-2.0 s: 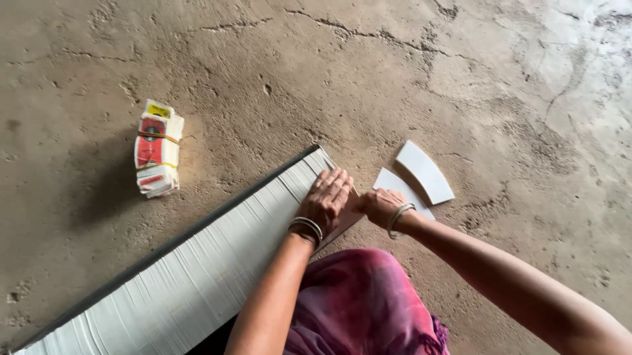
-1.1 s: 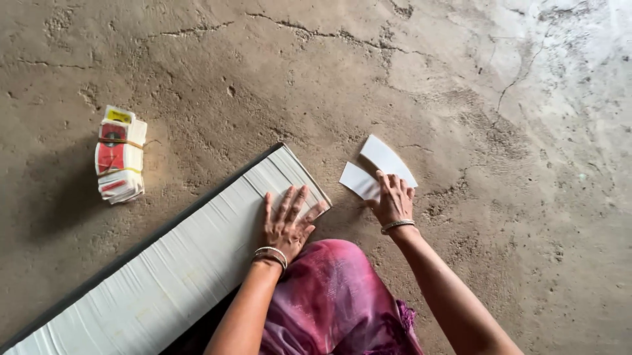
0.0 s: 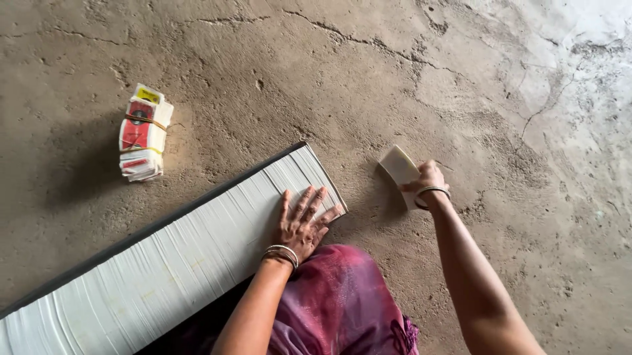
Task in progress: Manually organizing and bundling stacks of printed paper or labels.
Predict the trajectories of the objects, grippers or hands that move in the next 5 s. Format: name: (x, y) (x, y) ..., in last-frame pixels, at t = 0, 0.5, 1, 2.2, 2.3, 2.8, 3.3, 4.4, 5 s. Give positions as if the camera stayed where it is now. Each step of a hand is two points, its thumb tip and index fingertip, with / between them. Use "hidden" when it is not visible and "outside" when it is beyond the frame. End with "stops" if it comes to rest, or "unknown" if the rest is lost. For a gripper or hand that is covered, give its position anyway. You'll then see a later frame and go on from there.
rubber-banded bundle of red and yellow printed labels: (144, 133) (144, 133) (144, 133) (245, 58) (294, 94) (321, 156) (275, 129) (159, 178) (51, 233)
small stack of curved white paper blanks: (405, 174) (399, 168) (390, 183) outside outside outside outside outside outside
left hand: (326, 227)/(341, 207) (326, 221)/(339, 203) (330, 238)/(332, 208) (36, 294)/(56, 272) (47, 293)/(65, 273) (29, 295)/(40, 276) outside outside outside
right hand: (401, 189)/(417, 171) (404, 173)/(402, 157) (401, 182)/(398, 162) (230, 102)/(246, 53) (269, 121)/(281, 83) (312, 179)/(326, 143) (262, 154)/(258, 122) (151, 213)/(141, 198) (74, 278)/(51, 264)

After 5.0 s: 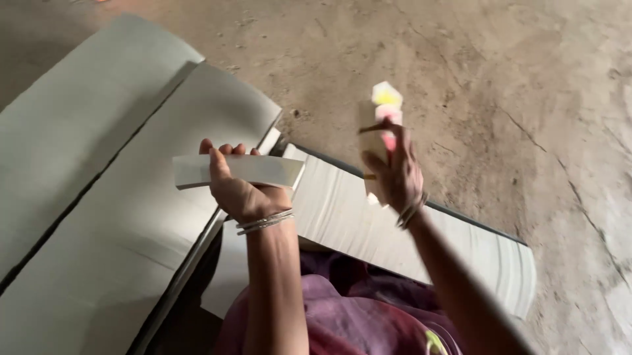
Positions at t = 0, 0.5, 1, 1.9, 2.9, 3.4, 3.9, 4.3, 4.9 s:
rubber-banded bundle of red and yellow printed labels: (381, 141) (335, 188) (315, 188) (403, 128) stops
small stack of curved white paper blanks: (238, 171) (231, 175) (204, 182) (237, 167) (320, 247) (333, 239) (338, 236) (322, 244) (333, 243)
left hand: (211, 153)/(209, 144) (202, 157)/(194, 148) (174, 164)/(166, 152) (238, 140)/(222, 125) (324, 240)/(299, 227) (336, 239)/(317, 215) (341, 236)/(330, 209) (330, 238)/(317, 214) (340, 222)/(336, 215)
right hand: (355, 174)/(359, 154) (341, 173)/(347, 149) (311, 208)/(320, 168) (299, 145)/(307, 141) (301, 144)/(304, 134) (305, 139)/(307, 137) (305, 137)/(309, 135) (347, 171)/(357, 147) (486, 232)/(513, 223)

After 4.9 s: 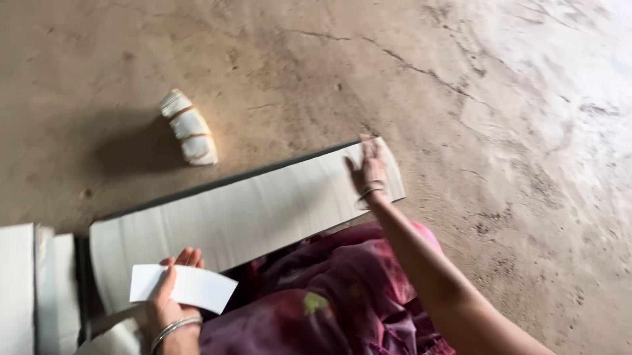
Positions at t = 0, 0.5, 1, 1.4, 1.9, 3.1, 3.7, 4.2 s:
small stack of curved white paper blanks: (184, 286) (349, 218) (448, 183) (506, 151) (466, 184) (485, 189) (460, 190) (450, 191)
left hand: (176, 266)/(174, 258) (336, 182)/(347, 185) (403, 162)/(396, 144) (410, 187)/(418, 172) (404, 170)/(405, 158) (401, 160)/(395, 141) (415, 178)/(413, 169) (422, 174)/(412, 172)
right hand: (342, 160)/(358, 137) (391, 187)/(397, 170) (454, 180)/(454, 180) (507, 157)/(502, 153) (473, 184)/(470, 180) (474, 189)/(468, 182) (459, 193)/(459, 187) (435, 173)/(435, 172)

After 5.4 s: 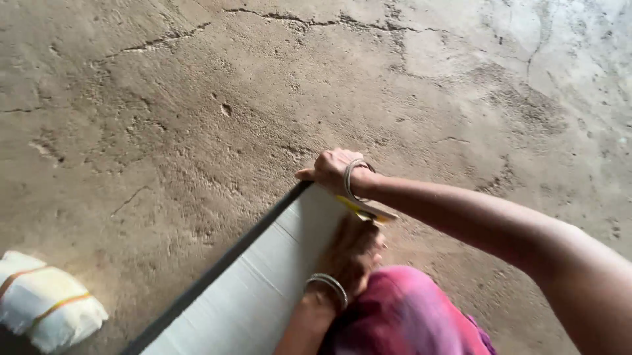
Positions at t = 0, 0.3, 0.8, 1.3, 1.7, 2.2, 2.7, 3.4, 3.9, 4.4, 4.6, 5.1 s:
rubber-banded bundle of red and yellow printed labels: (44, 301) (44, 301) (44, 301) (44, 301) (44, 301) (4, 326) (279, 302) (317, 141) (360, 190) (479, 170) stops
small stack of curved white paper blanks: (355, 202) (352, 202) (341, 211) (333, 206) hidden hidden hidden hidden hidden hidden hidden hidden
left hand: (379, 265)/(377, 253) (383, 270)/(386, 240) (343, 247)/(362, 212) (348, 259)/(362, 219) (355, 252)/(352, 217) (54, 325)/outside outside outside/(234, 310) (266, 327)/(227, 302) (279, 196)/(264, 184) (265, 189)/(263, 178) (259, 195)/(254, 177)
right hand: (302, 178)/(333, 180) (374, 223)/(377, 222) (367, 237)/(379, 248) (364, 249)/(365, 252) (374, 253)/(371, 250) (458, 324)/(452, 325) outside/(282, 296) (375, 171)/(342, 141) (368, 231)/(373, 192) (358, 276)/(355, 277) (323, 309)/(317, 280) (314, 305)/(309, 274)

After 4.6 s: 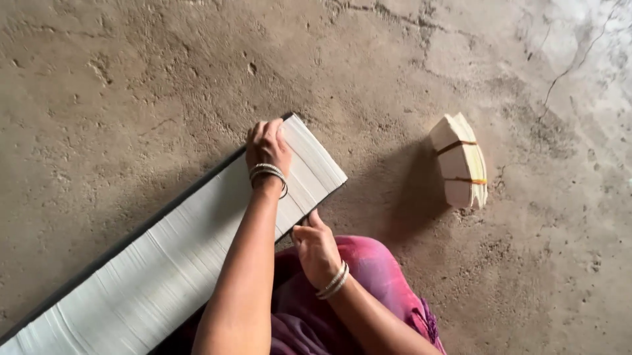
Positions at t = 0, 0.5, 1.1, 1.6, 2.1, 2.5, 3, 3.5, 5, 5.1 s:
rubber-banded bundle of red and yellow printed labels: (460, 162) (460, 162) (460, 162) (447, 195) (314, 156) (132, 210) (113, 244) (57, 270) (273, 72) (303, 136)
left hand: (280, 131)/(280, 122) (274, 133)/(274, 119) (225, 197)/(219, 183) (241, 307)/(238, 276) outside outside outside outside (119, 296)/(52, 282) (120, 299)/(53, 284)
right hand: (300, 227)/(302, 206) (294, 225)/(297, 204) (338, 217)/(330, 204) (422, 222)/(451, 186) (290, 190)/(294, 149) (125, 250)/(84, 234) (72, 289)/(39, 263) outside/(53, 335) (249, 152)/(249, 137) (295, 162)/(299, 135)

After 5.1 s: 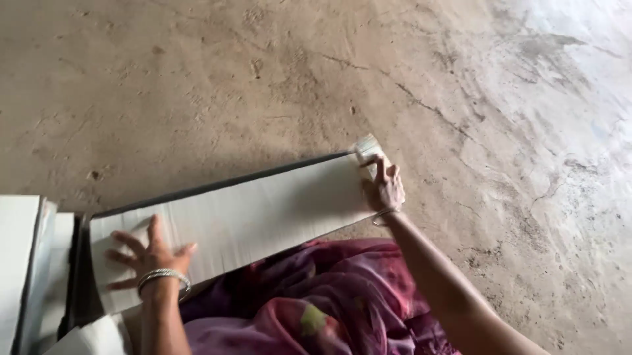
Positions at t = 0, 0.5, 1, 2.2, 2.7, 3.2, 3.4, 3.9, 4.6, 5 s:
rubber-banded bundle of red and yellow printed labels: (371, 163) (414, 174) (465, 199) stops
long dark tray packed with white paper blanks: (240, 225) (240, 225) (267, 230) (265, 217) (263, 219) (315, 200) (327, 190) (337, 196) (349, 197) (312, 210)
left hand: (199, 248)/(154, 218) (102, 251)/(65, 266) (82, 262)/(74, 296) (40, 269)/(27, 290) (218, 222)/(190, 209) (386, 158)/(369, 144) (378, 152)/(364, 148) (370, 155)/(364, 153) (369, 164)/(357, 154) (371, 172)/(365, 157)
right hand: (375, 170)/(387, 151) (414, 178)/(425, 169) (393, 169)/(391, 182) (410, 165)/(400, 172) (389, 187)/(390, 192) (390, 220)/(384, 215) (390, 210)/(379, 201) (378, 216)/(371, 202) (385, 207)/(398, 192) (383, 213)/(396, 207)

